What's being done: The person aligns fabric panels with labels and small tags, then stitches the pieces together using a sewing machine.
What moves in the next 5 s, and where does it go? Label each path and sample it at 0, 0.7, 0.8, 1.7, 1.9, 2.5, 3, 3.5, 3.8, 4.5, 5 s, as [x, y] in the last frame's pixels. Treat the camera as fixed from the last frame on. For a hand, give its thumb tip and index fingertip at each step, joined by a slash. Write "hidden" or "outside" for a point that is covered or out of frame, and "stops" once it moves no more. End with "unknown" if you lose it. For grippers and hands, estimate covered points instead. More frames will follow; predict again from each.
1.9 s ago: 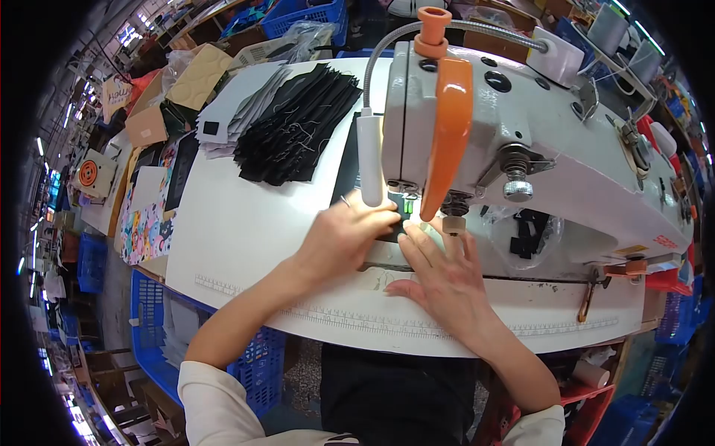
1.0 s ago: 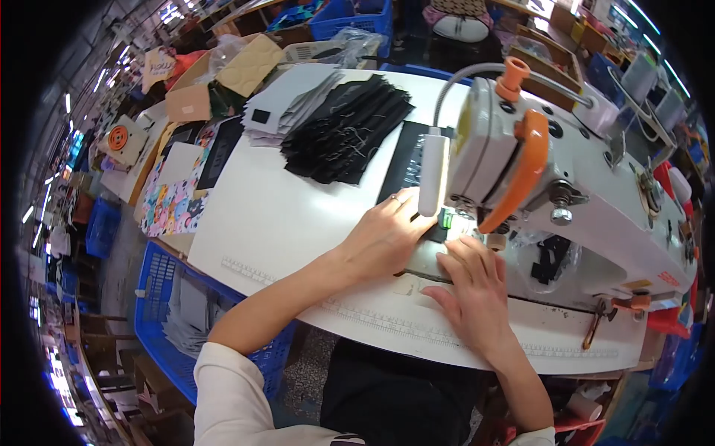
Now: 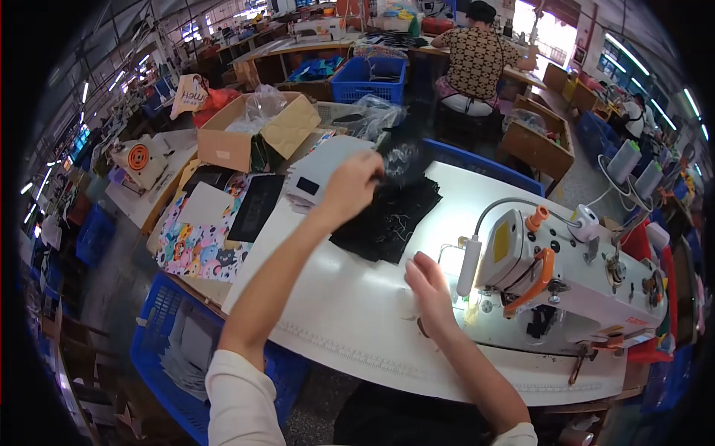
stack of black fabric panels: [387, 217] [351, 232] [296, 246] [276, 277] [276, 274] [289, 267] [291, 280] stops
grey fabric panel with black patch: [327, 165] [327, 165] [327, 165] [327, 165] [327, 165] [327, 161] [339, 153] [386, 299] [430, 351] [428, 351] [442, 352]
left hand: [370, 175]/[377, 166] [332, 279]/[325, 248] [274, 284]/[289, 268] [233, 291]/[225, 281] [239, 298]/[229, 282] [291, 309]/[283, 279] [304, 194]/[314, 175] [349, 230]/[354, 208] [418, 337]/[429, 303] [428, 341]/[435, 316] [469, 396]/[473, 388]
right hand: [406, 268]/[412, 256] [346, 258]/[356, 238] [300, 276]/[316, 256] [283, 269]/[290, 243] [312, 202]/[309, 189] [314, 188]/[317, 184] [345, 173]/[339, 172] [418, 343]/[404, 329] [449, 404]/[444, 392] outside outside

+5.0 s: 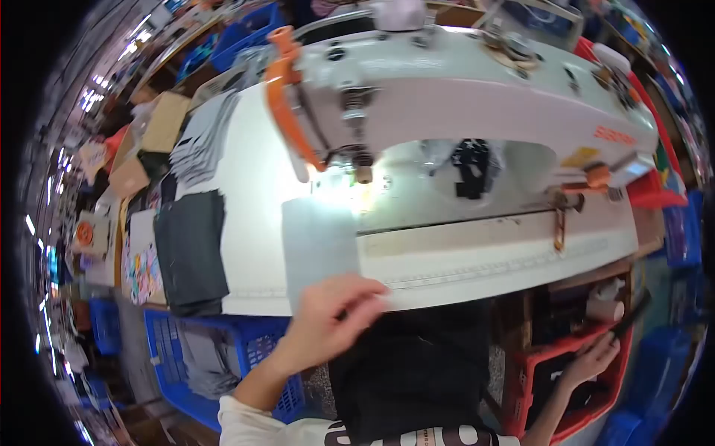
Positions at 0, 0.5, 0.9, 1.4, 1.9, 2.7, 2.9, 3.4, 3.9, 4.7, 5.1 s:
grey fabric panel with black patch: [321, 251] [321, 251] [313, 261] [316, 265] [311, 276] [308, 263] [311, 262] [341, 320] hidden hidden hidden
long black fabric strip: [626, 321] [331, 255] [343, 247] [347, 249] [345, 256] [344, 256] [345, 255] [348, 264] hidden hidden hidden
black fabric panel: hidden hidden hidden hidden hidden [187, 240] [199, 246] [292, 271] [316, 266] [324, 264] [322, 272]
left hand: [376, 307]/[379, 294] [304, 211]/[310, 207] [331, 193]/[323, 195] [337, 197]/[325, 201] [342, 198]/[331, 205] [166, 234]/[155, 233] [173, 235]/[166, 232] [257, 264]/[253, 252] [294, 250]/[289, 247] [309, 211]/[292, 200] [341, 204]/[331, 199]
right hand: [604, 337]/[602, 333] [377, 310]/[358, 292] [368, 309]/[347, 296] [367, 317]/[349, 302] [363, 286]/[352, 252] [360, 284]/[355, 253] [359, 285]/[355, 257] [360, 286]/[356, 256] [364, 287]/[359, 257] [367, 285]/[364, 264] [368, 284]/[362, 263]

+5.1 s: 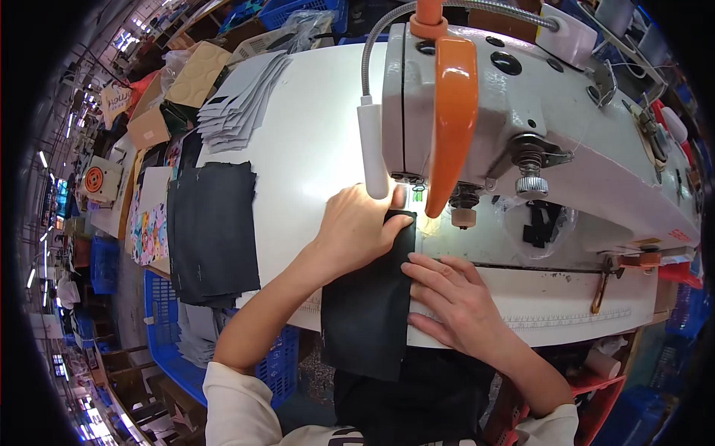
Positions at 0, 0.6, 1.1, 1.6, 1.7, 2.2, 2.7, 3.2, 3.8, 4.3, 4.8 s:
black fabric panel: [368, 297] [368, 296] [371, 277] [373, 267] [372, 267] [372, 279] [373, 275] [374, 273] [377, 274] [381, 260] [381, 255]
left hand: [403, 221]/[392, 213] [403, 209]/[403, 205] [402, 194]/[399, 190] [394, 351]/[394, 337] [388, 351]/[391, 338] [406, 248]/[407, 214] [405, 246]/[404, 211] [408, 246]/[405, 207] [412, 251]/[408, 209] [398, 342]/[403, 309] [394, 329]/[411, 316]
right hand: [415, 318]/[415, 296] [413, 316]/[418, 293] [420, 294]/[420, 273] [424, 285]/[420, 272] [424, 282]/[420, 270] [415, 292]/[417, 270] [413, 294]/[416, 271] [436, 295]/[438, 271] [607, 276]/[616, 265] [429, 346]/[426, 333] [407, 357]/[408, 337]

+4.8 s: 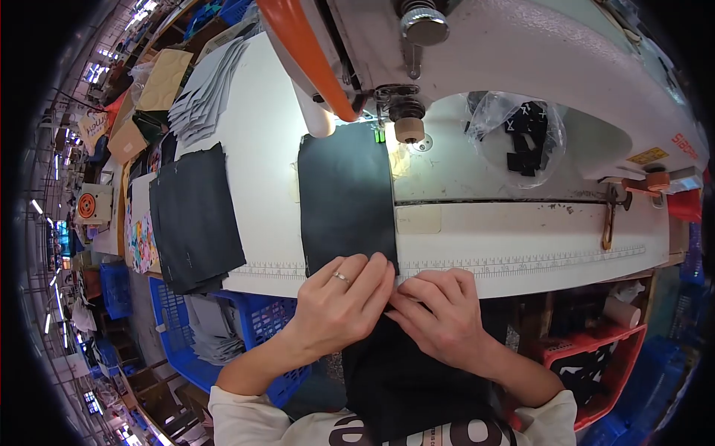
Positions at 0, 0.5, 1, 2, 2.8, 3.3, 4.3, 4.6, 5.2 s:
black fabric panel: [347, 204] [347, 205] [345, 205] [343, 211] [342, 199] [331, 160] [318, 126] [314, 114] [308, 101]
left hand: [374, 284]/[388, 266] [373, 288]/[386, 267] [370, 291]/[384, 270] [362, 299]/[378, 275] [372, 254]/[371, 212] [367, 203]/[364, 163] [355, 193]/[370, 165] [354, 175]/[368, 152] [353, 155]/[366, 135]
right hand: [395, 316]/[390, 292] [398, 320]/[393, 293] [399, 315]/[393, 291] [424, 299]/[406, 281] [405, 297]/[390, 282] [397, 255]/[381, 234] [403, 184]/[381, 164] [398, 181]/[379, 156] [400, 185]/[382, 154]

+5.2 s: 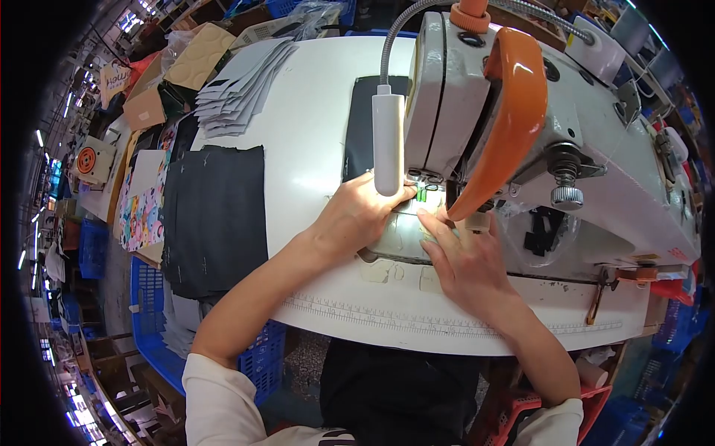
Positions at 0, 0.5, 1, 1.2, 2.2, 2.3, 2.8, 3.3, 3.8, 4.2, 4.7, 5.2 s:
black fabric panel: [363, 139] [363, 135] [339, 208] [344, 221] [328, 224] [325, 224] [324, 221] [321, 224] [327, 223] stops
small black tag: hidden hidden hidden hidden [513, 224] [468, 235] [420, 229] [422, 229] [423, 237] [422, 242] [428, 237] [422, 239]
left hand: [393, 205]/[411, 190] [394, 210]/[409, 193] [385, 275]/[376, 230] [383, 279]/[384, 242] [406, 238]/[411, 223] [416, 244]/[421, 225] [413, 235]/[418, 220] [419, 232]/[419, 223] [419, 238]/[418, 230] [413, 237]/[408, 235] [418, 239]/[413, 237] [416, 244]/[412, 235]
right hand: [431, 245]/[423, 214] [430, 246]/[421, 217] [438, 260]/[433, 246] [442, 274]/[439, 261] [522, 235]/[521, 231] [487, 240]/[484, 235] [447, 247]/[441, 246] [441, 250]/[446, 231] [431, 238]/[430, 240] [426, 286]/[421, 266] [428, 249]/[434, 239] [427, 249]/[430, 234]

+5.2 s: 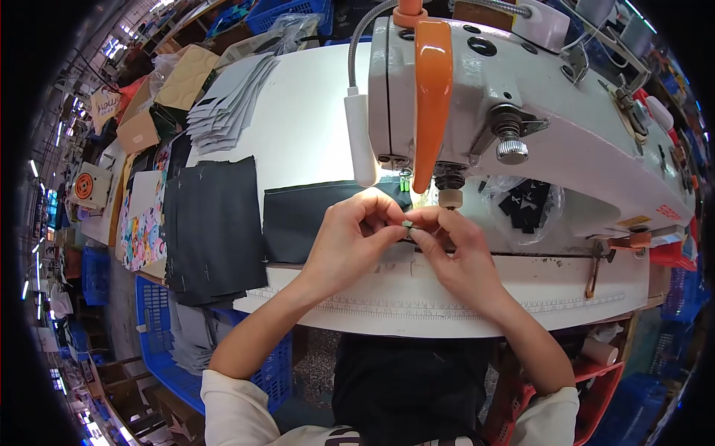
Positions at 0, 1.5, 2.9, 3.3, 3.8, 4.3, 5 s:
grey fabric panel with black patch: [399, 253] [404, 237] hidden hidden hidden hidden hidden
black fabric panel: [318, 219] [316, 214] [337, 214] [334, 218] [331, 220] [328, 218] [326, 177]
left hand: [401, 232]/[398, 224] [392, 214]/[387, 216] [373, 256]/[397, 232] [377, 261]/[396, 238] [382, 262]/[395, 239] [372, 269]/[389, 254] [367, 232]/[384, 213]
right hand: [412, 235]/[414, 221] [414, 272]/[407, 251] [415, 270]/[415, 258] [429, 258]/[427, 247] [422, 265]/[414, 252] [414, 277]/[408, 260] [407, 248]/[408, 220]

